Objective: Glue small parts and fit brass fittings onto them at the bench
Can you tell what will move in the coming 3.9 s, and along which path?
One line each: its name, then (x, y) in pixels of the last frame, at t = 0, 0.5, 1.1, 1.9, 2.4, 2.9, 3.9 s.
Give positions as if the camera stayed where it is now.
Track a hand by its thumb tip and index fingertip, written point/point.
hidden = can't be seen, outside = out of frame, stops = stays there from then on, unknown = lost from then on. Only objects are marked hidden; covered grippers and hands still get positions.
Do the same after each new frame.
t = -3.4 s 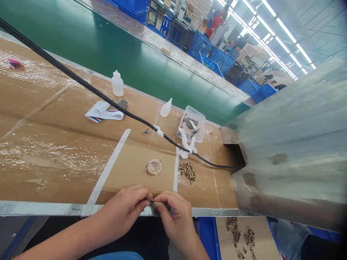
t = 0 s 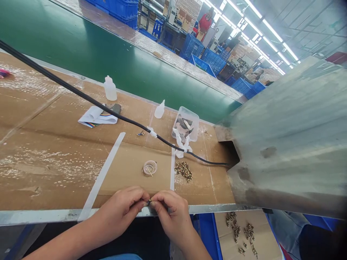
small blue part with brass fitting: (149, 201) (149, 201) (148, 201) (150, 197) (150, 198) (133, 141) (134, 138)
left hand: (143, 200)/(146, 208) (145, 200)/(147, 209) (146, 201)/(147, 206) (148, 198)/(149, 210) (150, 200)/(149, 212) (131, 143)/(130, 146) (135, 137)/(132, 145)
right hand: (154, 202)/(149, 208) (155, 202)/(151, 205) (155, 202)/(152, 205) (156, 200)/(152, 200) (156, 200)/(152, 201) (177, 195)/(173, 194) (179, 193)/(175, 193)

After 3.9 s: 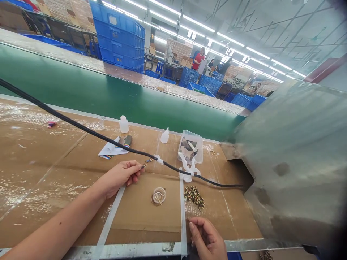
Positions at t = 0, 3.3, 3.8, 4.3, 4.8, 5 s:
small blue part: hidden (220, 237) (159, 222) (156, 221) (154, 222) (151, 221)
left hand: (145, 165)/(143, 173) (143, 207)/(142, 201) (151, 228)/(158, 226) (155, 226)/(161, 223) (154, 227)/(156, 225) (153, 223)/(153, 219)
right hand: (191, 224)/(188, 224) (225, 240)/(223, 241) (163, 219)/(162, 221) (160, 220)/(158, 222) (157, 223)/(155, 226) (156, 226)/(152, 226)

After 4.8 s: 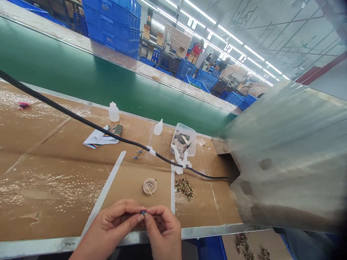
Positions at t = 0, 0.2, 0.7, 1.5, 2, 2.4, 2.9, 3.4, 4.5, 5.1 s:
small blue part: (143, 212) (140, 212) (140, 210) (133, 203) (134, 198) (137, 199) (137, 201) (138, 202) (136, 201) (134, 200)
thin wooden glue stick: (150, 191) (150, 191) (150, 191) (150, 192) (152, 188) (153, 188) (148, 200) (147, 201) (153, 190) (145, 201)
left hand: (143, 217)/(145, 216) (142, 214)/(142, 210) (140, 211)/(144, 208) (136, 204)/(136, 203) (135, 200)/(139, 198) (135, 204)/(139, 199) (137, 205)/(141, 200) (136, 207)/(141, 202) (134, 205)/(136, 201) (134, 204)/(136, 201)
right hand: (146, 214)/(144, 216) (145, 216)/(141, 217) (145, 217)/(139, 215) (156, 200)/(154, 193) (159, 192)/(155, 190) (162, 189)/(158, 191) (162, 200)/(159, 205) (159, 203)/(155, 205) (161, 194)/(158, 194) (159, 204)/(155, 208)

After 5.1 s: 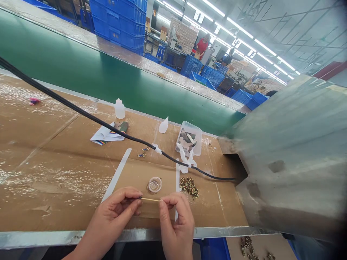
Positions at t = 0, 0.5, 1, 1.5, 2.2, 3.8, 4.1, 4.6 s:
thin wooden glue stick: (151, 199) (147, 204) (149, 202) (161, 188) (158, 194) (157, 188) stops
right hand: (165, 203)/(161, 207) (160, 214)/(155, 213) (163, 209)/(158, 211) (172, 194)/(169, 196) (172, 196)/(168, 200) (204, 196)/(202, 200) (198, 195)/(197, 198) (198, 195)/(196, 197)

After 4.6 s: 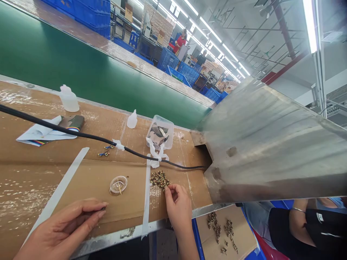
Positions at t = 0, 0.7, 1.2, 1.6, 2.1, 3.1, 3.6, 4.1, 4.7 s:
small blue part: hidden (115, 221) (113, 222) (113, 222) (115, 226) (115, 224) (117, 228) stops
small brass fitting: (166, 186) (126, 215) (118, 219) (116, 221) (117, 224) (117, 222) (119, 225) (116, 226) (117, 227)
right hand: (168, 188)/(166, 190) (129, 215)/(130, 217) (122, 219)/(120, 224) (122, 220)/(118, 225) (120, 225)/(119, 231) (118, 223)/(119, 230) (122, 225)/(118, 234) (121, 226)/(116, 236) (123, 225)/(115, 235)

